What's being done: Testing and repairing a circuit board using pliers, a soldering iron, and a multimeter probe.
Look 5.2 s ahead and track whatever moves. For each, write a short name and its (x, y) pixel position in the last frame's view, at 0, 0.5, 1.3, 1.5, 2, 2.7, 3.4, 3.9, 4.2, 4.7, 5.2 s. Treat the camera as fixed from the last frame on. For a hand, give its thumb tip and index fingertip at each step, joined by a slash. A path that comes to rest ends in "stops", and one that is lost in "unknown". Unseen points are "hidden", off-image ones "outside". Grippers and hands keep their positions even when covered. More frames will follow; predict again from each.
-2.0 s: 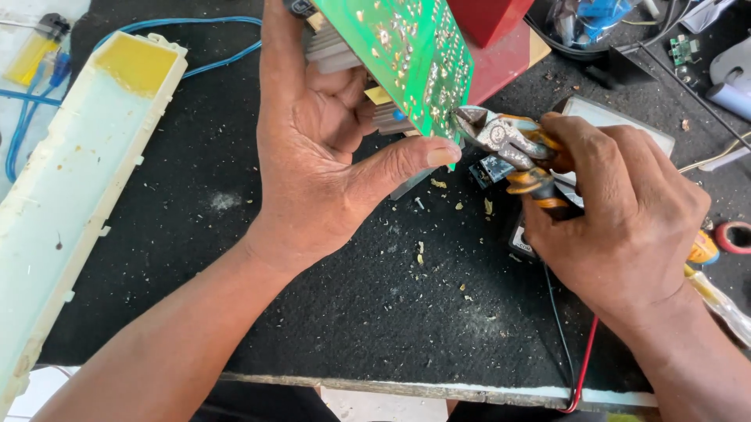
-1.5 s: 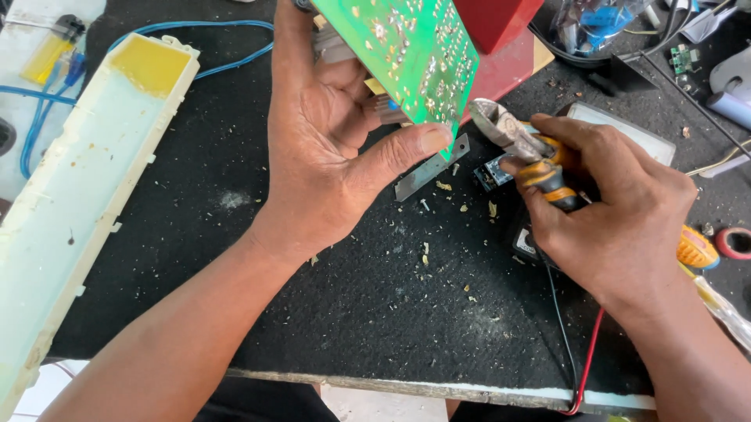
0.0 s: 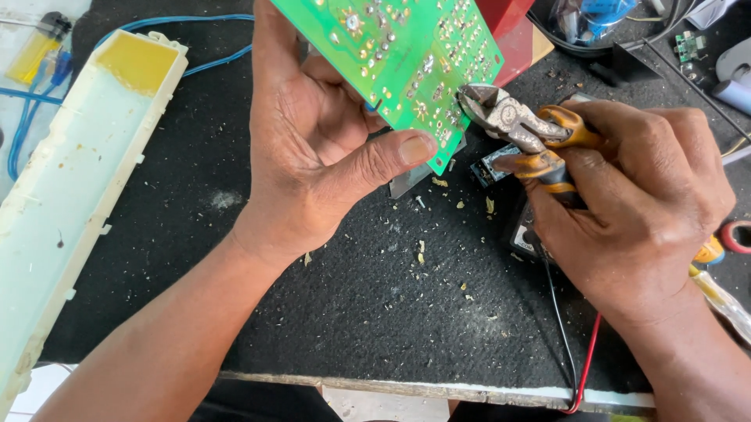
green circuit board: (399, 49) (398, 49) (404, 43) (397, 35) (393, 43) (400, 49) (393, 28) outside outside outside (408, 25)
orange and black handled cutting pliers: (546, 143) (547, 144) (535, 147) (569, 138) (542, 144) (540, 144) (535, 151) (511, 174) (492, 191) (480, 190) (480, 190)
left hand: (424, 144)/outside (424, 141)/outside (426, 144)/outside (409, 124)/outside (424, 139)/outside (442, 146)/outside (440, 147)/outside (381, 100)/outside (380, 98)/outside (391, 103)/outside (401, 136)/outside
right hand: (532, 133)/(562, 167) (529, 145)/(574, 173) (544, 165)/(551, 108) (522, 152)/(619, 111) (503, 154)/(552, 169) (509, 153)/(562, 166) (561, 158)/(557, 174) (488, 214)/(530, 199) (480, 225)/(509, 194) (575, 138)/(542, 125) (548, 154)/(539, 162)

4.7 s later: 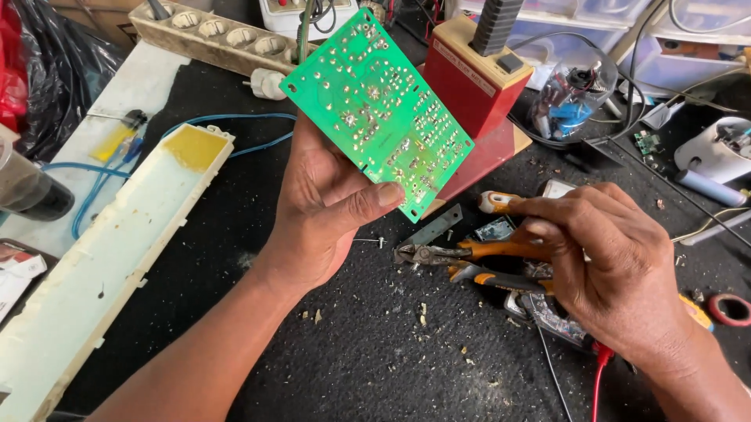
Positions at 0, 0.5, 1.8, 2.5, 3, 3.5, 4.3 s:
green circuit board: (379, 113) (406, 137) (436, 142) (392, 133) (396, 132) (400, 137) (373, 134)
wooden-handled soldering iron: hidden hidden hidden outside hidden hidden (550, 250)
left hand: (393, 188)/(350, 76) (401, 212)/(382, 109) (417, 222)/(391, 92) (362, 179)/(367, 147) (372, 152)/(375, 103) (357, 140)/(342, 75) (364, 142)/(356, 103)
right hand: (540, 216)/(514, 205) (522, 228)/(515, 234) (521, 236)/(515, 202) outside unknown

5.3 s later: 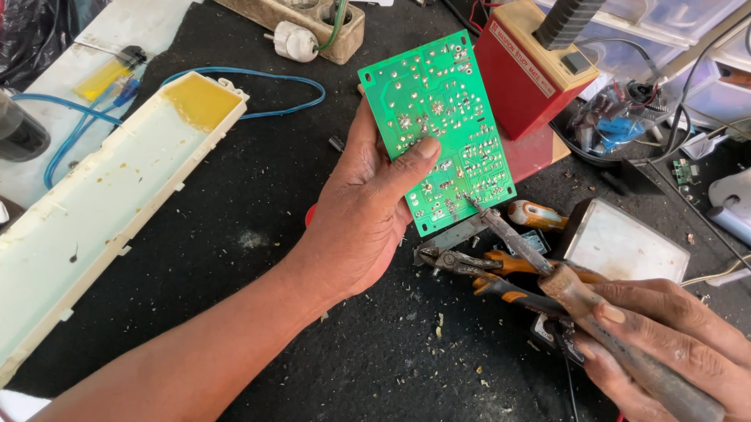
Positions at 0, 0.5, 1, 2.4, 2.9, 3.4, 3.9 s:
green circuit board: (438, 131) (439, 136) (440, 134) (465, 144) (443, 151) (472, 140) (467, 151)
wooden-handled soldering iron: (573, 293) (568, 293) (569, 295) outside outside outside (735, 404)
left hand: (428, 145)/(418, 77) (431, 152)/(415, 78) (433, 152)/(416, 77) (450, 164)/(455, 97) (415, 142)/(445, 114) (430, 143)/(437, 124) (427, 143)/(450, 91)
right hand: (582, 356)/(598, 304) (579, 345)/(587, 304) (584, 357)/(594, 300) outside outside unknown

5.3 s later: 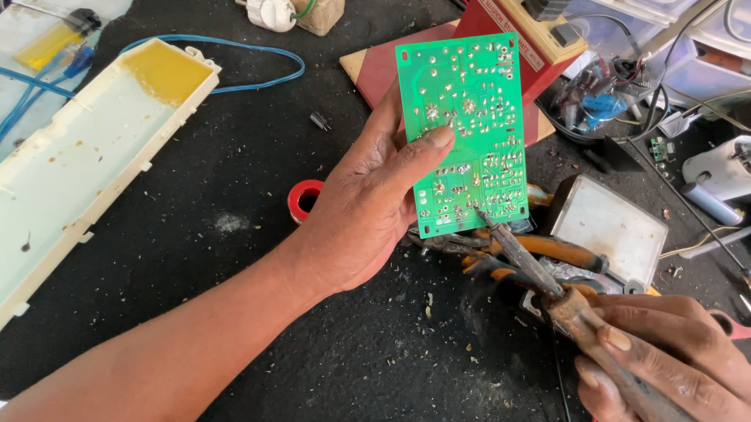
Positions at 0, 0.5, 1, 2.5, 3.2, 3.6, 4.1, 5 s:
green circuit board: (462, 134) (463, 134) (463, 129) (477, 106) stops
wooden-handled soldering iron: (575, 316) (574, 314) (583, 309) (601, 302) (595, 301) stops
left hand: (443, 135)/(458, 76) (443, 135)/(458, 73) (440, 138)/(453, 68) (456, 162)/(410, 39) (461, 167)/(425, 47) (464, 171)/(427, 46) (467, 171)/(416, 42) (462, 164)/(417, 38)
right hand: (582, 358)/(597, 331) (582, 362)/(600, 332) (593, 359)/(613, 321) (601, 351)/(624, 320) (596, 347)/(617, 320) (593, 339)/(612, 317) (584, 341)/(602, 315) (594, 342)/(616, 317)

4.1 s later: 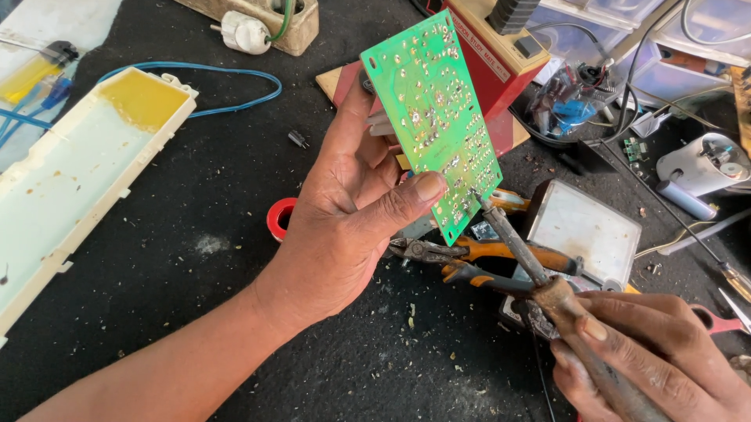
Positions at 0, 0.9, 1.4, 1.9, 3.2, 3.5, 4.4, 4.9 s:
wooden-handled soldering iron: (559, 301) (565, 302) (565, 303) (577, 303) (564, 305) (579, 311) (563, 324) (570, 323)
left hand: (426, 188)/(374, 66) (420, 182)/(376, 62) (423, 181)/(394, 64) (421, 183)/(371, 60) (420, 181)/(387, 58) (410, 174)/(390, 65) (402, 174)/(403, 77) (406, 172)/(394, 71)
right hand: (559, 345)/(574, 319) (571, 345)/(590, 319) (572, 347)/(588, 325) (577, 356)/(600, 327) (575, 352)/(587, 322) (584, 363)/(602, 333) (567, 374)/(586, 343) (581, 385)/(597, 334)

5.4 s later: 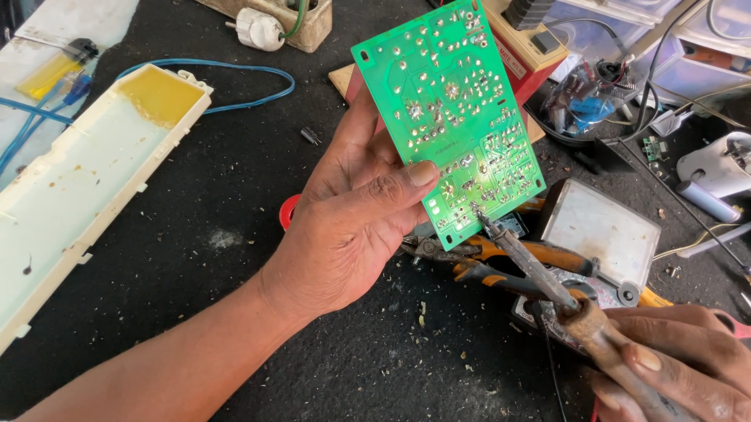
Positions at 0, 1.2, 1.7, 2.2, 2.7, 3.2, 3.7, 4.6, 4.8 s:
green circuit board: (451, 121) (444, 115) (446, 116) (455, 114) (433, 120) (452, 168) (463, 173) (461, 192) (464, 205)
wooden-handled soldering iron: (588, 325) (583, 320) (580, 318) (568, 315) (620, 317) (599, 330) (576, 338) (601, 340) (597, 347)
left hand: (423, 171)/(416, 66) (432, 177)/(397, 53) (437, 178)/(397, 53) (457, 192)/(382, 44) (407, 154)/(385, 51) (400, 142)/(432, 74) (411, 145)/(449, 90) (422, 161)/(449, 117) (427, 164)/(458, 129)
right hand: (600, 395)/(622, 341) (589, 382)/(615, 337) (584, 371)/(610, 338) (566, 355)/(583, 330) (653, 330)/(622, 324) (640, 340)/(589, 326) (613, 345)/(578, 326) (641, 345)/(595, 327) (621, 387)/(608, 336)

